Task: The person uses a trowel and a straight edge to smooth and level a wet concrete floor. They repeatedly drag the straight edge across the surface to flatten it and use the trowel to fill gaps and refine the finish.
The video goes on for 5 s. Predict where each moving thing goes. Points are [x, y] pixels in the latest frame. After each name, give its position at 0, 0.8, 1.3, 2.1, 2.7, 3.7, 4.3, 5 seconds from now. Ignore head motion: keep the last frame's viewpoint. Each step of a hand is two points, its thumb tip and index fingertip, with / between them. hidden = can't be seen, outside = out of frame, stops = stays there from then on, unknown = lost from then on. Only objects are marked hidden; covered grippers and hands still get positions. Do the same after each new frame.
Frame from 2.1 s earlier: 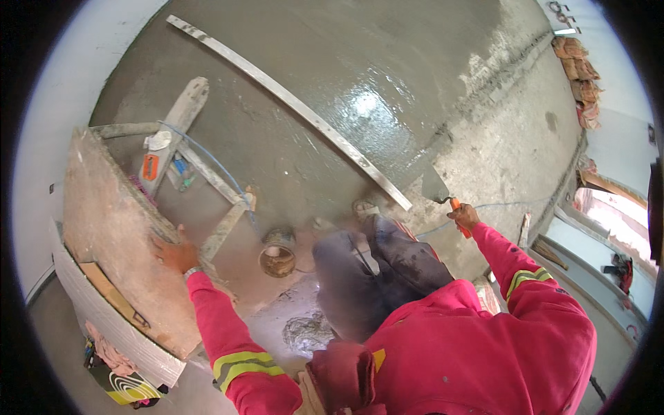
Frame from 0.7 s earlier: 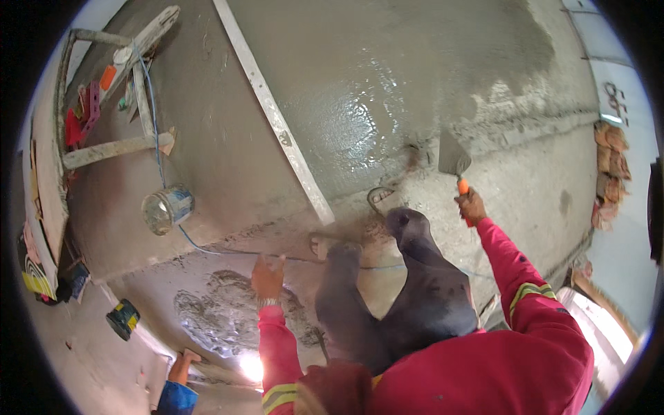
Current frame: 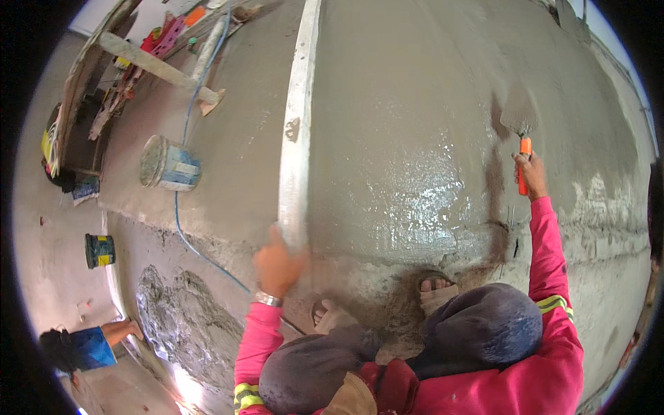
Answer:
trowel with orange handle: [522, 129] [533, 140] [499, 128] [496, 94] [500, 113] [462, 68] [501, 129] [314, 146]
long aluminum straight edge: [299, 93] [261, 84] [242, 107] [248, 100] [244, 105] [238, 110] [245, 106] [237, 123]
left hand: [303, 247]/[271, 229] [225, 243]/[204, 230] [221, 243]/[202, 228] [223, 245]/[201, 232] [222, 245]/[201, 230] [223, 248]/[202, 233] [227, 244]/[205, 231] [231, 243]/[208, 231]
right hand: [515, 153]/[520, 156] [524, 156]/[528, 159] [516, 143]/[514, 144] [505, 106]/[506, 110] [510, 123]/[510, 125] [484, 81]/[486, 85] [514, 142]/[514, 142] [363, 160]/[369, 148]

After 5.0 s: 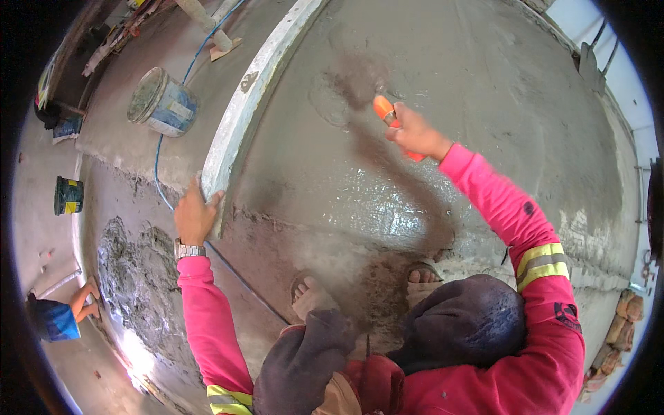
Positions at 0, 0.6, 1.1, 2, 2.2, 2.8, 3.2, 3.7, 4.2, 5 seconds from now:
trowel with orange handle: [375, 95] [515, 146] [550, 238] hidden hidden [552, 242] stops
long aluminum straight edge: [264, 62] [308, 37] [268, 51] [277, 67] [262, 70] [217, 87] [215, 77] [214, 75] [208, 82] [192, 111]
left hand: [221, 193]/[197, 175] [219, 194]/[200, 175] [210, 189]/[186, 180] [245, 216]/[219, 203] [239, 224]/[213, 212] [201, 222]/[182, 213] [195, 214]/[176, 203] [180, 193]/[164, 181] [180, 171]/[163, 162] [181, 168]/[166, 162]
right hand: [390, 132]/[396, 123] [514, 182]/[517, 169] [556, 241]/[552, 246] [296, 73]/[270, 65] [282, 79]/[255, 73] [221, 99]/[210, 94] [350, 157]/[341, 144] [407, 259]/[395, 243] [420, 273]/[410, 260] [424, 272]/[418, 262]

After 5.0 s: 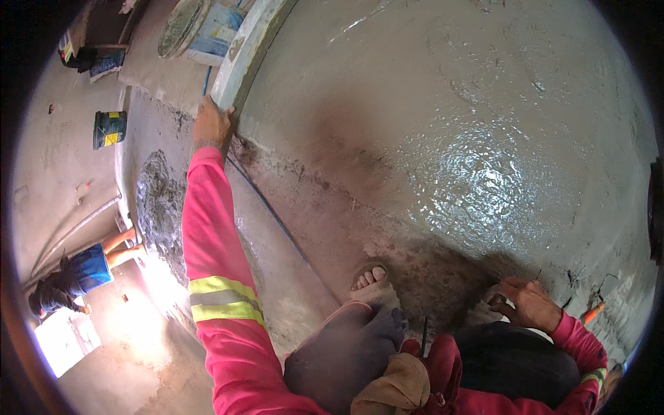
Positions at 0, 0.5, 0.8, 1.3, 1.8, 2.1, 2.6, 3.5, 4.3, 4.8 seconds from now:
long aluminum straight edge: [245, 39] [239, 59] [250, 52] [267, 50] [254, 38] [267, 11] outside stops
left hand: [231, 107]/[210, 101] [231, 107]/[207, 96] [241, 113]/[219, 99] [257, 119]/[229, 103] [242, 106]/[219, 95] [240, 110]/[218, 96] [248, 111]/[215, 88] [291, 103]/[287, 110] unknown
right hand: [497, 308]/[496, 294] [496, 305]/[494, 288] [494, 305]/[491, 291] [500, 312]/[497, 294] [495, 319]/[492, 300] [492, 323]/[491, 300] [493, 321]/[486, 308] [595, 161]/[593, 169] [587, 139]/[587, 146] [582, 129]/[584, 132]

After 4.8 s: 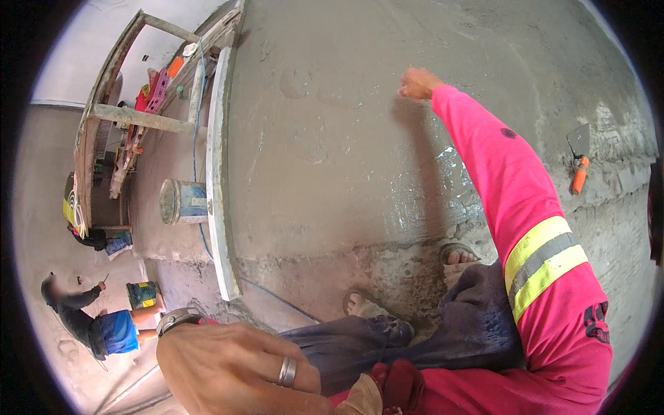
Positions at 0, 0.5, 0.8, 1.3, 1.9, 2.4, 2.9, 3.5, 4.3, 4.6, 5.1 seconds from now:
left hand: outside [224, 175]/[217, 168] [257, 228]/[248, 233] [254, 213]/[249, 211] [254, 212]/[249, 212] [256, 214]/[248, 211] [257, 212]/[251, 210] [256, 213]/[248, 210] [250, 214]/[239, 209] [249, 218]/[237, 214] [239, 240]/[233, 236]
right hand: [400, 93]/[408, 91] [404, 90]/[414, 87] [421, 88]/[431, 89] [429, 83]/[438, 85] [427, 74]/[440, 82] [438, 86]/[441, 85] [444, 85]/[446, 84] [442, 85]/[443, 84] [435, 86]/[440, 85] [441, 78]/[443, 75] [579, 153]/[587, 157]

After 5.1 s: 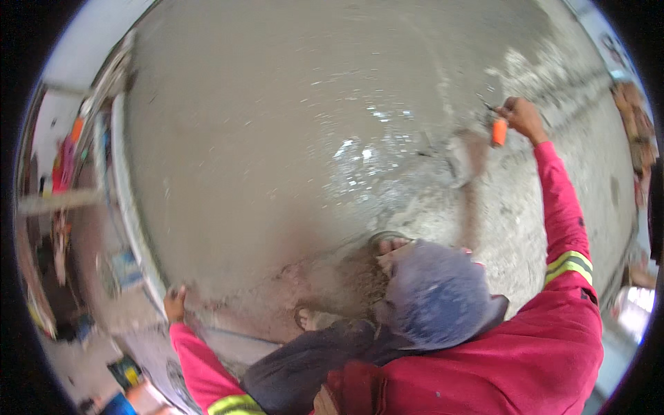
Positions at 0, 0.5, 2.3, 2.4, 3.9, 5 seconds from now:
trowel with orange handle: [498, 112] [497, 110] [148, 200] [147, 194] [148, 205] [155, 207]
long aluminum straight edge: [124, 197] [124, 197] [126, 246] stops
left hand: [186, 285]/[180, 282] [156, 231]/[145, 223] [170, 276]/[162, 284] stops
right hand: [500, 109]/[510, 111] [513, 110]/[519, 116] [162, 188]/[166, 182] [161, 184]/[166, 178] [162, 192]/[166, 185] [170, 186]/[170, 181]

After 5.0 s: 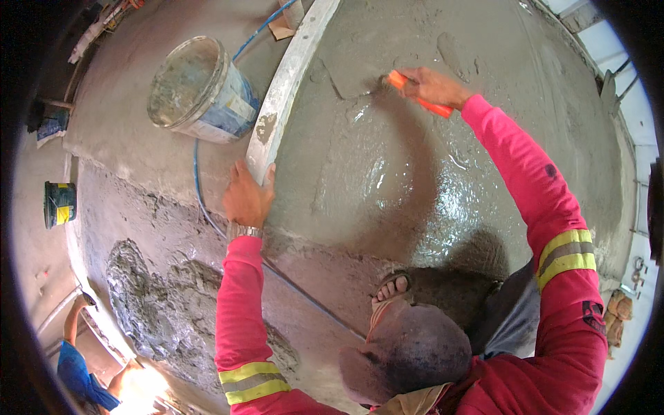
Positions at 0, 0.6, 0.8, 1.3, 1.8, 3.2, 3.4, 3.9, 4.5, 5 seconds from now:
trowel with orange handle: [373, 84] [371, 106] [386, 75] [387, 67] [357, 163] [346, 185] [350, 183] [358, 176] [391, 92] [352, 189]
long aluminum straight edge: [286, 81] [281, 84] [289, 80] [289, 80] [284, 83] [279, 94] stops
right hand: [409, 89]/[400, 80] [412, 99]/[401, 90] [416, 86]/[408, 74] [413, 75]/[408, 73] [388, 168]/[384, 155] [374, 201]/[378, 185] [379, 202]/[381, 183] [390, 194]/[381, 165] [406, 103]/[404, 88] [388, 188]/[381, 167]

